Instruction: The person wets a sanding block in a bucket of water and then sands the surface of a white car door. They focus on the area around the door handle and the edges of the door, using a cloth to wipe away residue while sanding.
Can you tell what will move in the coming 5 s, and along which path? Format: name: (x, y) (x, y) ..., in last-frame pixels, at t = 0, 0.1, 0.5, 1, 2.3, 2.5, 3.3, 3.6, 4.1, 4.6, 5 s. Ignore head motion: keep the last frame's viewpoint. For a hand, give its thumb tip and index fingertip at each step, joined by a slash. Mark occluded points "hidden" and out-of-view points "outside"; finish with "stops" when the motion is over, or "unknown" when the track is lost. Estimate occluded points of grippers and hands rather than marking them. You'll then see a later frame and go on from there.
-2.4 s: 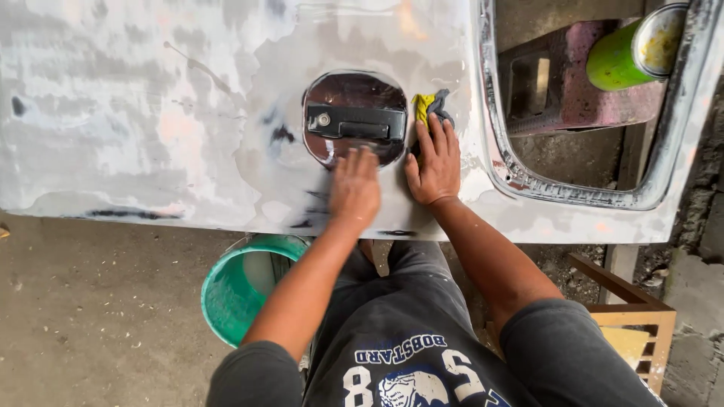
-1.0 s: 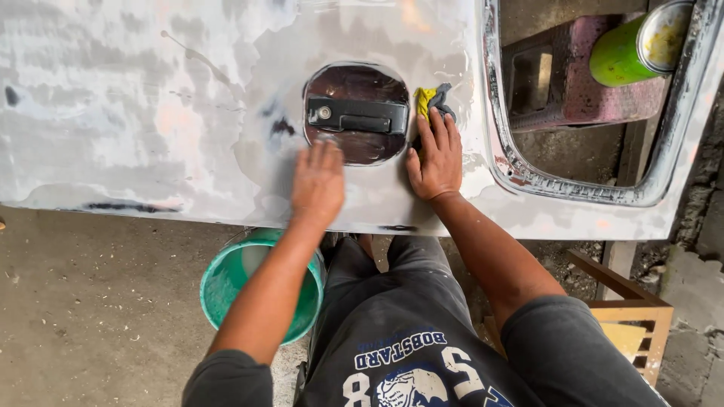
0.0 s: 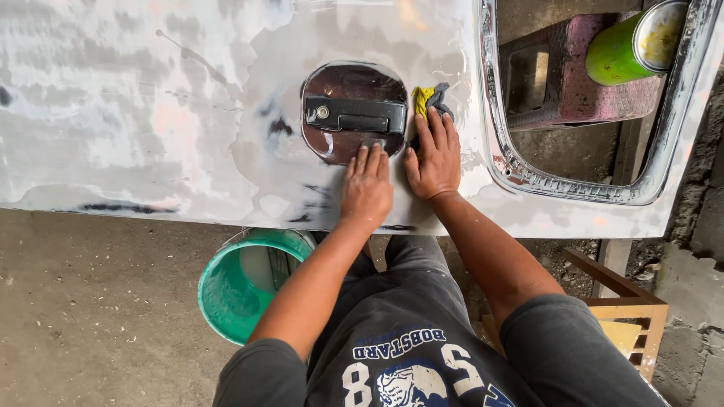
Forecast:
dark gray sandpaper block: (373, 145) (368, 146) (384, 145) (339, 139) (317, 139) (383, 143) (319, 139) (353, 149) (378, 146) (389, 149) (388, 148)
left hand: (385, 175)/(381, 152) (373, 176)/(375, 151) (389, 180)/(386, 151) (355, 170)/(357, 144) (329, 169)/(330, 143) (384, 171)/(384, 148) (323, 168)/(323, 145) (366, 179)/(362, 157) (380, 174)/(378, 153) (389, 182)/(389, 158) (392, 181)/(392, 157)

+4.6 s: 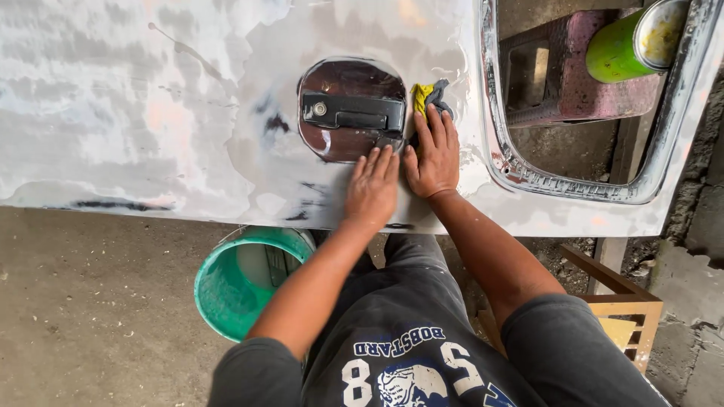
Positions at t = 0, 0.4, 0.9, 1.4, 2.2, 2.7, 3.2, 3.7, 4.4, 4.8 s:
dark gray sandpaper block: (388, 144) (387, 142) (381, 141) (321, 133) (282, 143) (337, 148) (382, 162) (394, 164) (400, 134) (401, 152)
yellow and gray cloth: (429, 98) (429, 98) (430, 98) (377, 135) (324, 134) (368, 137) (413, 153) (434, 96) (434, 105) (435, 103)
left hand: (387, 177)/(388, 153) (391, 176)/(391, 152) (387, 172)/(384, 149) (322, 166)/(320, 138) (289, 174)/(278, 144) (343, 184)/(338, 153) (390, 207)/(385, 172) (404, 215)/(400, 176) (405, 181)/(404, 141) (409, 206)/(406, 164)
right hand: (410, 149)/(420, 112) (409, 150)/(420, 113) (409, 150)/(419, 112) (374, 180)/(374, 143) (318, 176)/(313, 138) (385, 173)/(377, 141) (413, 191)/(415, 159) (421, 135)/(429, 100) (422, 148)/(430, 116) (422, 149)/(430, 115)

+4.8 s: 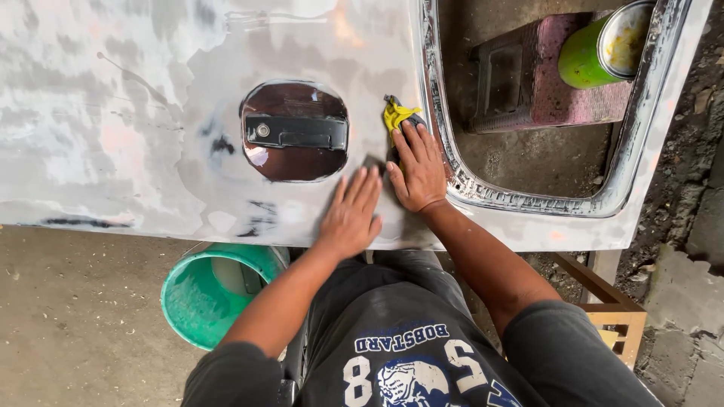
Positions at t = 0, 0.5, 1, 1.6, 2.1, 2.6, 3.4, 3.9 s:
dark gray sandpaper block: (372, 166) (371, 151) (374, 164) (368, 185) (380, 130) (384, 122) (390, 93) (397, 109)
yellow and gray cloth: (402, 119) (400, 120) (400, 122) (404, 120) (417, 122) (416, 123) (428, 124) (427, 131)
left hand: (381, 219)/(377, 178) (383, 209)/(377, 164) (383, 222)/(376, 177) (368, 239)/(370, 194) (376, 186)/(381, 138) (373, 173)/(382, 129) (398, 152)/(393, 107) (400, 168)/(399, 121)
right hand: (390, 164)/(398, 130) (389, 167)/(397, 131) (388, 169)/(397, 133) (390, 165)/(400, 132) (398, 164)/(413, 131) (397, 169)/(413, 135) (406, 165)/(427, 133) (407, 172)/(427, 139)

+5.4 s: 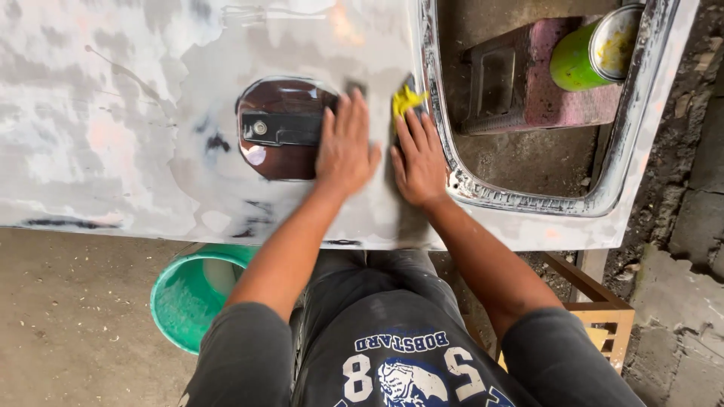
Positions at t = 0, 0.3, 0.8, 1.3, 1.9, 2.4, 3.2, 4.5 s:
dark gray sandpaper block: (355, 90) (394, 134) (392, 131) (375, 87) (335, 51) (311, 40) (362, 64) (365, 60)
yellow and gray cloth: (407, 104) (427, 135) (425, 135) (414, 92) (388, 46) stops
left hand: (377, 145)/(362, 102) (381, 184)/(391, 138) (380, 179)/(389, 138) (375, 137)/(369, 94) (339, 107)/(329, 60) (322, 93)/(314, 52) (359, 117)/(357, 74) (362, 117)/(363, 70)
right hand: (394, 150)/(401, 118) (411, 175)/(421, 145) (410, 176)/(418, 147) (393, 132)/(405, 102) (368, 94)/(377, 58) (369, 91)/(381, 56) stops

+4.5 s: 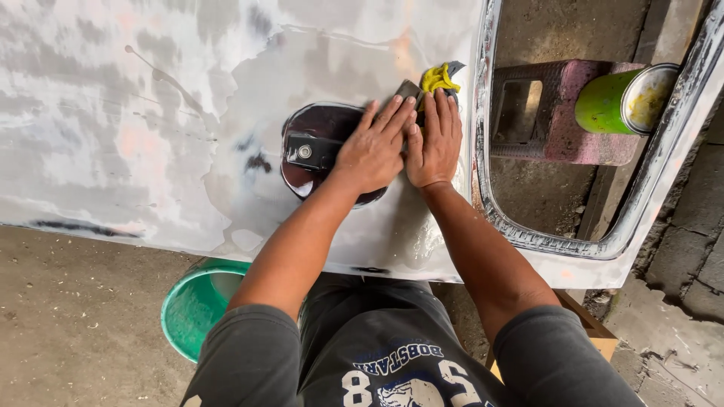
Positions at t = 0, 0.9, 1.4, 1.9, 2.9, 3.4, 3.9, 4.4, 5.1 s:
dark gray sandpaper block: (407, 93) (407, 74) (382, 82) (337, 61) (298, 48) (344, 48) (421, 76) (260, 93) (287, 188)
yellow and gray cloth: (440, 81) (444, 78) (445, 79) (445, 80) (438, 68) (457, 68) (464, 65) (399, 32) (280, 206)
left hand: (396, 148)/(403, 101) (400, 131)/(406, 83) (387, 138)/(382, 93) (365, 115)/(345, 75) (340, 94)/(312, 60) (376, 104)/(354, 57) (404, 116)/(402, 71) (306, 129)/(272, 101) (313, 227)/(296, 196)
right hand: (412, 127)/(429, 94) (412, 128)/(432, 94) (411, 130)/(432, 96) (412, 128)/(433, 96) (412, 127)/(431, 94) (416, 127)/(436, 95) (422, 125)/(443, 93) (385, 87)/(409, 50) (348, 175)/(339, 152)

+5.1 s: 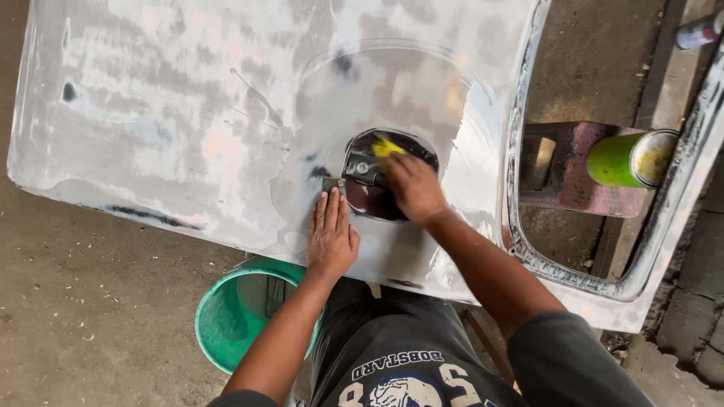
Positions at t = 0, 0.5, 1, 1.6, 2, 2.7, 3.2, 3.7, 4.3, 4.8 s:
dark gray sandpaper block: (334, 187) (381, 205) (404, 212) (444, 233) (473, 233) (486, 231) (489, 240) (497, 243) (498, 245) (504, 251)
yellow and gray cloth: (388, 150) (470, 259) (505, 325) outside stops
left hand: (352, 225)/(341, 195) (376, 245)/(383, 217) (395, 242)/(402, 215) (434, 246)/(439, 219) (457, 249)/(456, 229) (468, 241)/(468, 218) (468, 247)/(467, 226) (473, 249)/(473, 232) (476, 248)/(476, 237) (483, 256)/(482, 250)
right hand: (391, 179)/(385, 158) (444, 234)/(447, 213) (429, 252)/(434, 218) (445, 241)/(453, 207) (470, 234)/(483, 201) (493, 239)/(492, 223) (493, 244)/(491, 226) (497, 246)/(496, 230) (502, 240)/(489, 229) (507, 244)/(493, 235)

